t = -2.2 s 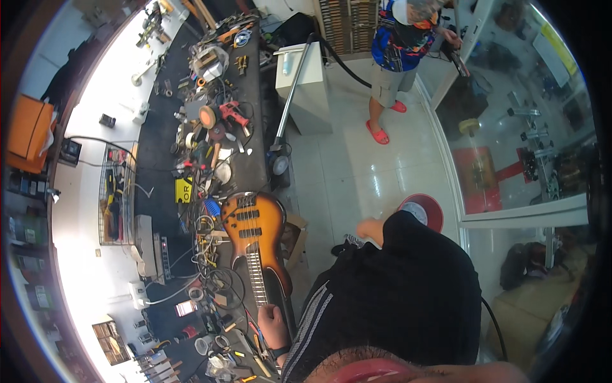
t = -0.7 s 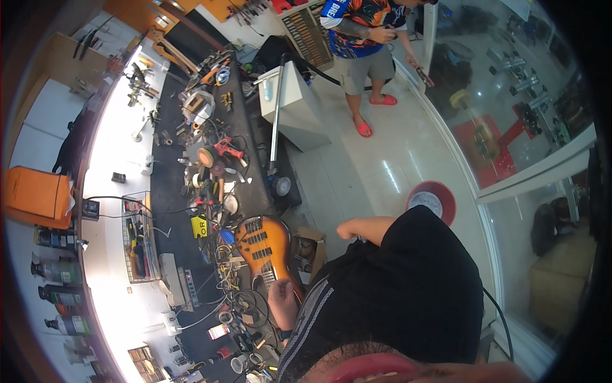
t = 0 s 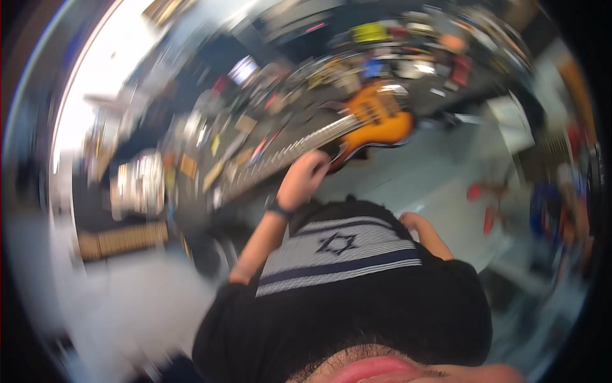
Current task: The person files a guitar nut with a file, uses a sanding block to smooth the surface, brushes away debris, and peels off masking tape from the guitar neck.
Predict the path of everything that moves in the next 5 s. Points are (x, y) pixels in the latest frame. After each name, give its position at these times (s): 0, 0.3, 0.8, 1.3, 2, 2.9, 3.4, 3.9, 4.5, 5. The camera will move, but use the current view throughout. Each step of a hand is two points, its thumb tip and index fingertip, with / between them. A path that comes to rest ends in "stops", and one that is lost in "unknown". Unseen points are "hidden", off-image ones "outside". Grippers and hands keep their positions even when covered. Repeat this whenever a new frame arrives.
left hand: (324, 169)/(323, 165) (234, 203)/(233, 201) (218, 210)/(217, 209) (217, 203)/(215, 203) (216, 204)/(215, 204) (214, 212)/(211, 211) (214, 203)/(212, 204) (216, 207)/(214, 206) (220, 218)/(216, 215) (218, 211)/(214, 210)
right hand: (399, 227)/(399, 227) (354, 189)/(357, 189) (228, 206)/(216, 199) (228, 207)/(216, 199) (232, 207)/(219, 199) (227, 207)/(215, 201) stops

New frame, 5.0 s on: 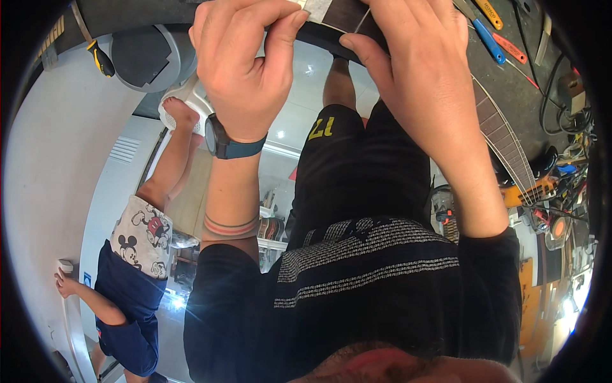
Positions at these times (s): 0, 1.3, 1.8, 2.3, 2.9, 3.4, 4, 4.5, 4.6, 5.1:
left hand: (303, 13)/(299, 7) outside/(306, 3) (310, 3)/(302, 5) outside outside/(309, 3) outside (249, 99)/(248, 99) (257, 56)/(252, 50) (253, 21)/(247, 15) unknown
right hand: (364, 40)/outside (372, 35)/outside (375, 39)/outside (372, 39)/outside (384, 30)/outside (366, 33)/outside outside outside outside outside

